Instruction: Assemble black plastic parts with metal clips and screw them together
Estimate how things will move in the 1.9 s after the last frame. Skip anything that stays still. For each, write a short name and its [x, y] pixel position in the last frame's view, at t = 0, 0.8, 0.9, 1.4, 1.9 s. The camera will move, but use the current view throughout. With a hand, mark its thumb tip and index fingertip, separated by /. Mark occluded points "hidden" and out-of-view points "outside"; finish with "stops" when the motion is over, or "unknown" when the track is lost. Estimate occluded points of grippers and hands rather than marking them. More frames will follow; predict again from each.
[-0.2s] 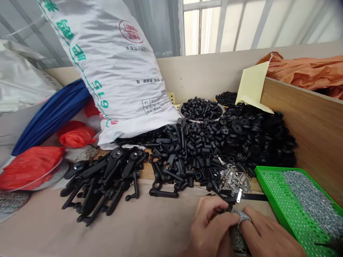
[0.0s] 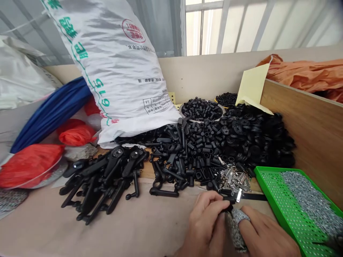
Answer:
round black plastic part with metal clip: [228, 208] [237, 250] [238, 251] outside outside
left hand: [222, 217]/[233, 205] outside/[236, 228] outside/[237, 228] outside outside
right hand: [246, 233]/[237, 225] outside/[235, 235] outside/[235, 237] outside outside

